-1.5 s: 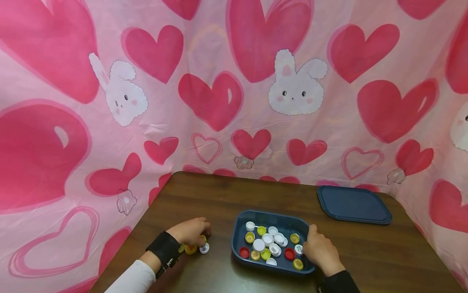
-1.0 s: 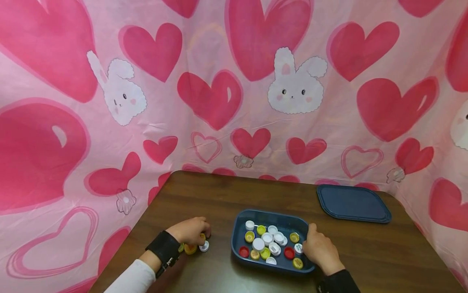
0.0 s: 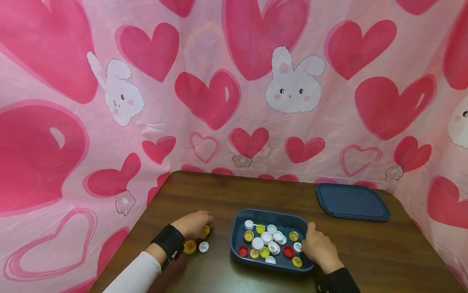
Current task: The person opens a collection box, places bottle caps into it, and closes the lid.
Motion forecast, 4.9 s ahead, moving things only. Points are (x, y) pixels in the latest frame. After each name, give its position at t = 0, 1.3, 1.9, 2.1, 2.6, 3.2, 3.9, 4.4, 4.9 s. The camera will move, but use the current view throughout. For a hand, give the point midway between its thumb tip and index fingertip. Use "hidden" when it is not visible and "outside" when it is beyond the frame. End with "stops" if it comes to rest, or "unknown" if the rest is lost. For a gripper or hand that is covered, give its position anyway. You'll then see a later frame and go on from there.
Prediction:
small yellow bottle cap: (206, 230) (283, 245) hidden hidden hidden (282, 262) stops
left hand: (205, 236) (281, 252) (285, 263) (284, 265) (283, 269) (273, 249) (225, 227) (207, 250) (203, 255)

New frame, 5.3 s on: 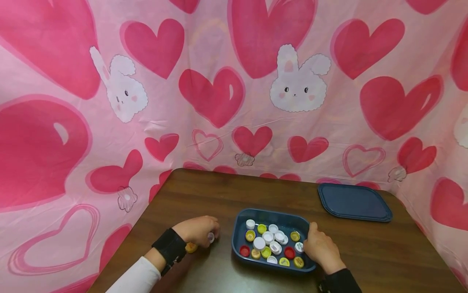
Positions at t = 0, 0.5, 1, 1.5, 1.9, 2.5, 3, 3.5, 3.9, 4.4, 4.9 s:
white bottle cap: (211, 237) (236, 219) (250, 219) (262, 225) (264, 228) (260, 229) stops
left hand: (209, 244) (237, 227) (250, 227) (260, 234) (263, 236) (261, 231) (237, 219) (206, 228) (194, 245) (190, 254) (193, 249)

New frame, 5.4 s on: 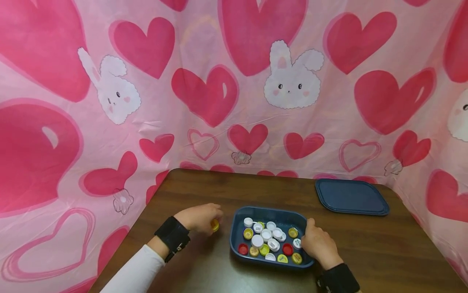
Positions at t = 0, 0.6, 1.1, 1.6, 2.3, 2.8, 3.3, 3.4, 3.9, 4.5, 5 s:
large golden yellow bottle cap: (214, 225) (251, 224) (269, 234) (269, 237) (265, 235) stops
lime green bottle cap: (177, 244) (177, 244) (177, 244) (177, 244) (177, 244) (177, 244) (177, 244) (177, 244) (178, 244) (180, 242) (209, 222)
left hand: (213, 233) (249, 232) (267, 241) (267, 243) (253, 230) (225, 222) (194, 233) (188, 237) (178, 251) (177, 250) (208, 230)

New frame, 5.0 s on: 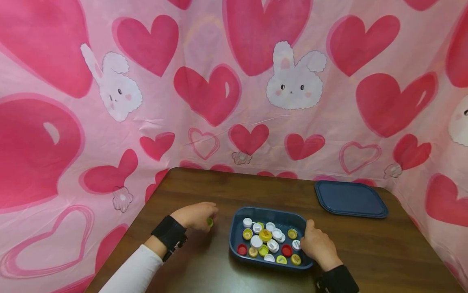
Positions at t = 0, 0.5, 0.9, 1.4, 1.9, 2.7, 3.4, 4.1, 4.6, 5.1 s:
lime green bottle cap: (210, 221) (253, 219) (280, 232) hidden hidden (287, 249) stops
left hand: (208, 229) (251, 229) (274, 242) (289, 253) (289, 254) (254, 217) (236, 222) (231, 226) stops
right hand: (304, 238) (305, 238) (305, 238) (305, 239) (305, 237) (306, 238) (304, 238) (304, 238) (301, 232) (317, 215)

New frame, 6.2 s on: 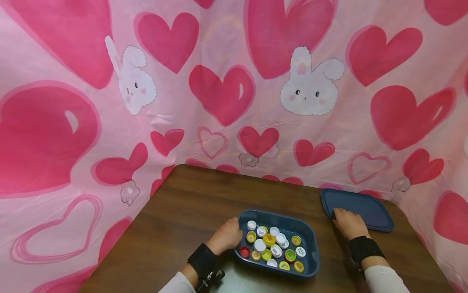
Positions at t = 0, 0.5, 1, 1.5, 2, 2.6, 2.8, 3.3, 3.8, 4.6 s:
blue plastic box lid: (357, 210) (359, 204) (369, 196) (361, 178) (326, 180) (291, 190) (287, 204) (278, 231) (276, 239) hidden
left hand: (236, 230) (237, 229) (237, 229) (237, 229) (243, 211) (247, 178) (245, 184) (239, 214) (238, 223) unknown
right hand: (334, 220) (339, 211) (367, 194) (390, 186) (363, 195) (326, 198) (325, 199) (314, 232) (314, 242) unknown

